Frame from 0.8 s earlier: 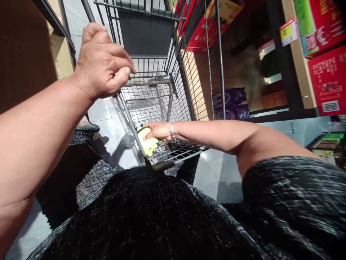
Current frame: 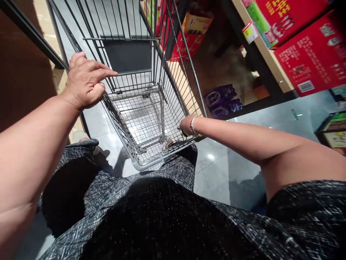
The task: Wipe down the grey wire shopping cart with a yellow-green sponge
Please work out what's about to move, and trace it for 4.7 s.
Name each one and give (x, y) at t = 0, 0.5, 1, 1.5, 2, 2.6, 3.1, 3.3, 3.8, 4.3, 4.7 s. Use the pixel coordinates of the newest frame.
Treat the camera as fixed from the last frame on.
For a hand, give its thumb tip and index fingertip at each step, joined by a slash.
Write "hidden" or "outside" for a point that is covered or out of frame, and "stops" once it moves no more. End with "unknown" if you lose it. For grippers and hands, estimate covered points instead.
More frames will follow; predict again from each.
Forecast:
grey wire shopping cart: (138, 87) (139, 87) (141, 91) (151, 90) (167, 88) (152, 91) (118, 80) (106, 78) hidden hidden (75, 62)
yellow-green sponge: (184, 131) (143, 153) (161, 146) (202, 118) (190, 82) (174, 75) (155, 65) (152, 62) hidden outside (51, 105)
left hand: (105, 82)/(114, 75) (110, 85)/(115, 83) (126, 93)/(125, 99) (176, 111)/(165, 92) (103, 55)/(89, 10) (50, 93)/(41, 89) outside outside unknown
right hand: (177, 119)/(179, 123) (147, 151)/(130, 149) (170, 151)/(160, 142) (210, 124)/(203, 117) (196, 93)/(193, 80) (179, 87)/(177, 73) (162, 78)/(158, 61) (157, 72)/(155, 56) unknown

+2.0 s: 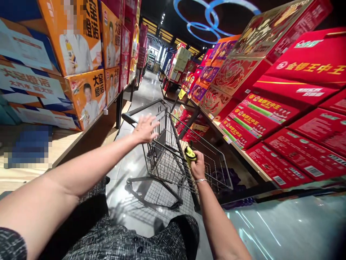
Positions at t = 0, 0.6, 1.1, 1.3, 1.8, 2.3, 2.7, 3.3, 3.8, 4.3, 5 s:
grey wire shopping cart: (177, 152) (170, 151) (157, 142) (153, 140) (133, 126) (137, 131) (152, 135) (157, 136) stops
yellow-green sponge: (190, 153) (182, 147) (174, 141) (173, 139) (124, 130) (95, 143) (133, 143) (118, 144) (124, 142) (171, 145) (119, 141)
left hand: (158, 134)/(160, 124) (138, 140)/(135, 138) (123, 137)/(124, 133) (113, 134)/(115, 133) (87, 119)/(116, 126) (85, 119)/(113, 122) (107, 150)/(114, 131) (96, 135)/(104, 130) (114, 141)/(124, 126) (118, 138)/(117, 128) (109, 137)/(115, 126)
right hand: (194, 160)/(192, 152) (185, 154)/(184, 147) (176, 147)/(175, 140) (174, 144)/(175, 138) (123, 138)/(139, 120) (101, 142)/(94, 130) (136, 146)/(133, 142) (116, 152)/(111, 152) (132, 144)/(125, 132) (175, 148)/(170, 141) (120, 149)/(111, 146)

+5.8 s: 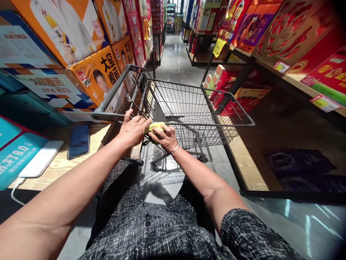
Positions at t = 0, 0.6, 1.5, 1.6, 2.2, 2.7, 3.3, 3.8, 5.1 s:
grey wire shopping cart: (181, 117) (177, 114) (178, 115) (180, 116) (179, 116) (179, 114) (177, 113) (178, 114) (179, 108)
yellow-green sponge: (156, 129) (164, 134) (168, 123) (174, 124) (240, 123) (186, 131) (213, 127) (209, 138) (197, 122)
left hand: (142, 129)/(153, 119) (145, 129)/(153, 119) (157, 137)/(161, 119) (157, 136)/(161, 120) (159, 136)/(161, 120) (160, 134)/(161, 121) (161, 135)/(162, 119) (161, 135)/(162, 120) (176, 120)/(180, 106)
right hand: (155, 138)/(148, 135) (166, 138)/(161, 133) (175, 128)/(167, 121) (182, 126)/(173, 119) (240, 130)/(244, 119) (185, 138)/(180, 133) (210, 132)/(208, 125) (212, 143)/(207, 136) (205, 128)/(197, 117)

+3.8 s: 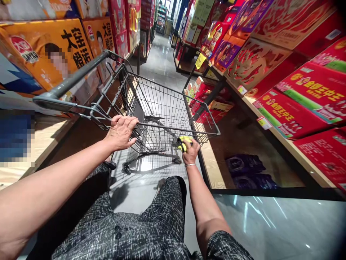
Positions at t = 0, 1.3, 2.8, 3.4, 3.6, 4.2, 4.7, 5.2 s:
grey wire shopping cart: (157, 117) (158, 111) (163, 113) (163, 113) (163, 113) (161, 115) (159, 118) (163, 121)
yellow-green sponge: (184, 143) (175, 127) (192, 154) (205, 145) (202, 148) (201, 148) (193, 159) (165, 151)
left hand: (136, 137)/(139, 121) (155, 123)/(160, 108) (176, 138)/(185, 129) (175, 139)/(184, 129) (175, 139)/(184, 130) (170, 139)/(185, 129) (164, 144)/(177, 137) (152, 137)/(164, 127)
right hand: (187, 148)/(183, 141) (181, 133)/(175, 122) (195, 159)/(190, 151) (205, 155)/(200, 143) (206, 151)/(201, 141) (204, 151)/(201, 144) (199, 165)/(194, 155) (158, 160)/(155, 153)

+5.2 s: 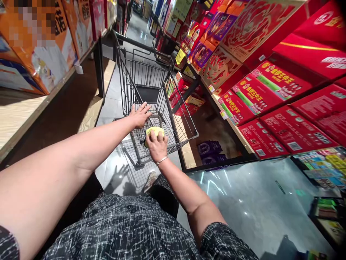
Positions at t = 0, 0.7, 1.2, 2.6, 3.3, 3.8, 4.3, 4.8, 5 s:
grey wire shopping cart: (151, 108) (154, 107) (154, 108) (152, 113) (156, 115) (160, 112) (162, 109) stops
yellow-green sponge: (155, 134) (149, 142) (184, 142) (131, 150) (146, 142) (140, 146) (139, 134) (158, 143) (158, 144)
left hand: (141, 123)/(152, 114) (139, 129)/(151, 129) (136, 133)/(147, 130) (131, 129)/(131, 124) (132, 126)/(134, 121) (133, 131)/(128, 130) (129, 127)/(123, 127) (123, 120)/(115, 119) (122, 118)/(122, 116)
right hand: (149, 142)/(145, 136) (150, 147)/(143, 141) (186, 148)/(182, 139) (129, 161)/(122, 158) (143, 152)/(137, 147) (139, 155)/(133, 150) (144, 140)/(137, 130) (157, 149)/(153, 146) (157, 151)/(152, 147)

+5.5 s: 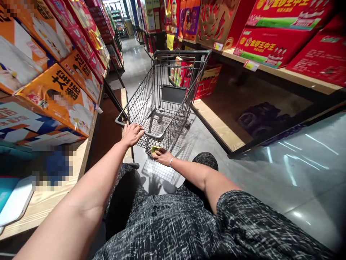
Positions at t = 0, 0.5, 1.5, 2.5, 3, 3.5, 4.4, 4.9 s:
grey wire shopping cart: (162, 105) (163, 104) (157, 104) (151, 100) stops
yellow-green sponge: (156, 151) (153, 128) (157, 131) (160, 107) (148, 142) (151, 108) (162, 103) (149, 112)
left hand: (143, 131)/(144, 131) (139, 127)/(139, 127) (142, 130)/(143, 133) (141, 123)/(144, 123) (132, 118)/(139, 124) (132, 124)/(135, 121) (140, 124)/(139, 115) (137, 124)/(139, 115)
right hand: (156, 157)/(153, 159) (154, 138)/(146, 135) (157, 132)/(153, 128) (164, 116)/(157, 105) (149, 144)/(145, 144) (154, 113)/(148, 109) (164, 106)/(159, 101) (153, 117)/(146, 115)

